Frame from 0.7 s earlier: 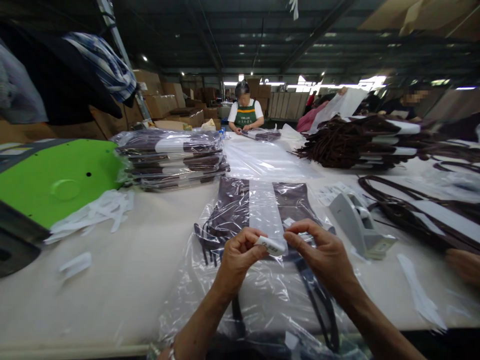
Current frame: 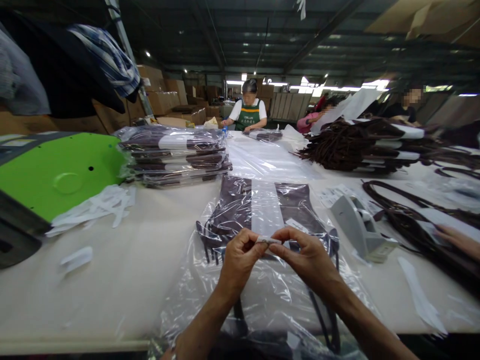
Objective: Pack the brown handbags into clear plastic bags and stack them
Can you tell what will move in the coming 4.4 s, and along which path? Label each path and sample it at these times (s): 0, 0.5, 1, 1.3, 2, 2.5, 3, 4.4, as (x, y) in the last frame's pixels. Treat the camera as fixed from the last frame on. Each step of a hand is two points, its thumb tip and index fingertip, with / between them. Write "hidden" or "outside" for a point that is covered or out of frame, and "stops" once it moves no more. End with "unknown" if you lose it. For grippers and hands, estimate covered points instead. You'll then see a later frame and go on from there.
white label backing sheet: (266, 242) (248, 243) (233, 263) (232, 264) (234, 259) (232, 245) (278, 262) (289, 270)
small white sticker: hidden (253, 228) (240, 188) (241, 190) stops
white barcode sticker: hidden hidden hidden hidden hidden (219, 244) (291, 282) (304, 273)
left hand: (267, 242)/(265, 249) (249, 238)/(241, 251) (234, 251)/(228, 263) (235, 254)/(231, 265) (232, 246)/(230, 262) (214, 241)/(231, 245) (281, 272)/(277, 251) (290, 269)/(288, 272)
right hand: (271, 244)/(273, 244) (259, 225)/(261, 230) (241, 186)/(243, 190) (241, 187)/(244, 190) (243, 194)/(245, 189) (247, 225)/(247, 222) (292, 264)/(288, 257) (297, 271)/(294, 269)

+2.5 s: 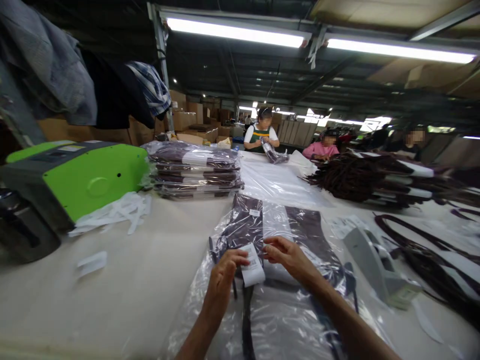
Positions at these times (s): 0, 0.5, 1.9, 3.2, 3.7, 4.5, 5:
white label backing sheet: (251, 265) (299, 289) (308, 302) hidden hidden hidden hidden
white barcode sticker: (250, 260) (321, 305) (328, 304) (331, 308) outside outside outside
left hand: (235, 259)/(249, 265) (303, 301)/(297, 277) (309, 301)/(305, 304) (317, 290)/(316, 265) (309, 273)/(312, 273) (329, 284)/(326, 280) (315, 262)/(320, 257)
right hand: (266, 246)/(263, 244) (316, 293)/(310, 286) (317, 303)/(313, 302) (325, 303)/(319, 308) outside/(254, 359) (199, 349)/(197, 350) (268, 286)/(262, 278)

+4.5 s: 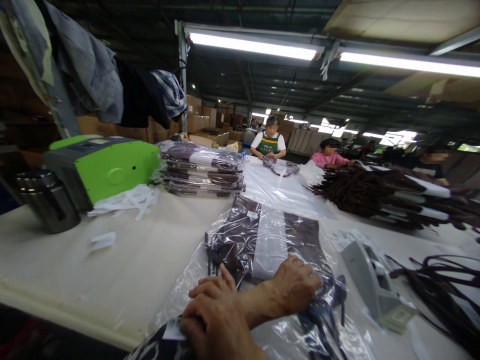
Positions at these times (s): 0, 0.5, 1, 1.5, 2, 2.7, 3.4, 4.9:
white label backing sheet: hidden hidden (287, 251) (293, 255) (288, 254) (293, 262) (286, 262) (285, 263)
white barcode sticker: (174, 329) (159, 318) stops
left hand: (313, 289)/(310, 285) (300, 265)/(306, 262) (285, 252)/(285, 235) (298, 263)/(296, 242) (292, 256)/(291, 253) (291, 260)/(288, 266) (282, 263)/(285, 264) (278, 265)/(279, 267)
right hand: (180, 321)/(178, 321) (246, 275)/(241, 267) (297, 258)/(297, 250) (297, 262)/(295, 257) (294, 261)/(291, 261) (301, 264)/(299, 264) (293, 262)/(291, 265) (292, 264)/(289, 266)

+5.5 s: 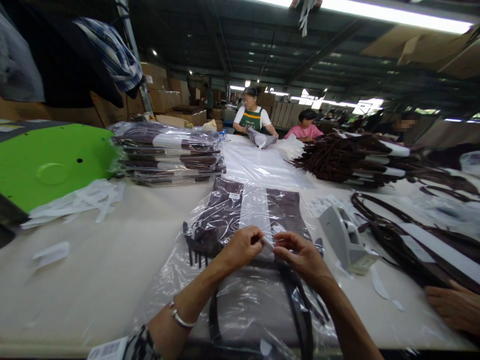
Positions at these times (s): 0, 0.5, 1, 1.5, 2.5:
white label backing sheet: (268, 243) (269, 242) (268, 241) (254, 240) (201, 196)
white barcode sticker: hidden hidden (270, 241) (271, 233) outside
left hand: (261, 244)/(265, 245) (266, 244)/(265, 246) (259, 244)/(266, 243) (252, 237)/(259, 235) (201, 197)/(202, 184)
right hand: (274, 247)/(274, 240) (275, 243)/(274, 248) (274, 243)/(273, 243) (281, 237)/(280, 236) (280, 266)/(275, 258)

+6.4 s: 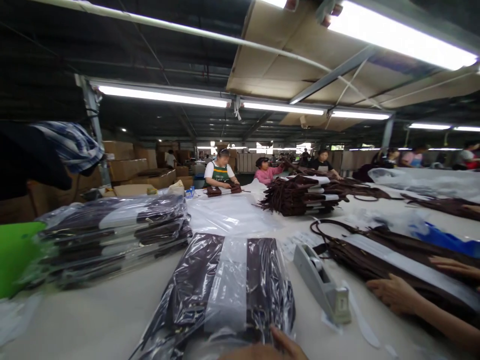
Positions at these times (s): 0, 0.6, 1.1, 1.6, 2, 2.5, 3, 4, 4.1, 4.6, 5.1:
brown handbags in clear plastic bag: (228, 292) (235, 290) (233, 295) (235, 291) (235, 291) (235, 291) (235, 291) (238, 294) (237, 294) (237, 297) (234, 296)
left hand: outside (158, 333)/(152, 318) outside (163, 320)/(164, 303) (190, 313)/(192, 291) (193, 292)/(191, 275) (193, 280)/(191, 268) (178, 263)/(181, 266) (176, 272)/(174, 277) (172, 284)/(168, 280) (170, 317)/(163, 316)
right hand: (312, 301)/(294, 294) outside outside (260, 325)/(259, 296) (282, 292)/(284, 279) (250, 278)/(255, 260) (246, 255)/(253, 243) (271, 250)/(271, 241) (274, 252)/(271, 246) (267, 256)/(266, 248) (207, 344)/(208, 308)

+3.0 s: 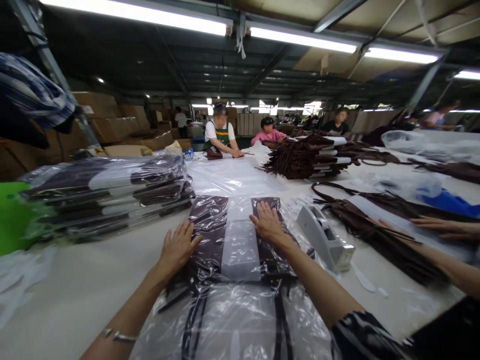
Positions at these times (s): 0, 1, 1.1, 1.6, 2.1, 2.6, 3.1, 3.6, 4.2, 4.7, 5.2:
brown handbags in clear plastic bag: (241, 248) (242, 247) (241, 247) (242, 251) (239, 251) (238, 243) (231, 255) (235, 258) (236, 260) (234, 263) (236, 250)
left hand: (198, 237)/(195, 226) (181, 222)/(185, 224) (180, 230)/(179, 234) (178, 241)/(173, 237) (179, 266)/(172, 265) (166, 320)/(157, 329) (143, 344)/(149, 347) outside outside outside outside/(219, 318)
right hand: (250, 216)/(257, 204) (274, 210)/(273, 202) (277, 212)/(273, 207) (272, 216)/(269, 208) (215, 287)/(214, 260) (221, 270)/(216, 249) outside outside/(229, 358) (248, 340)/(245, 340) outside outside/(219, 359)

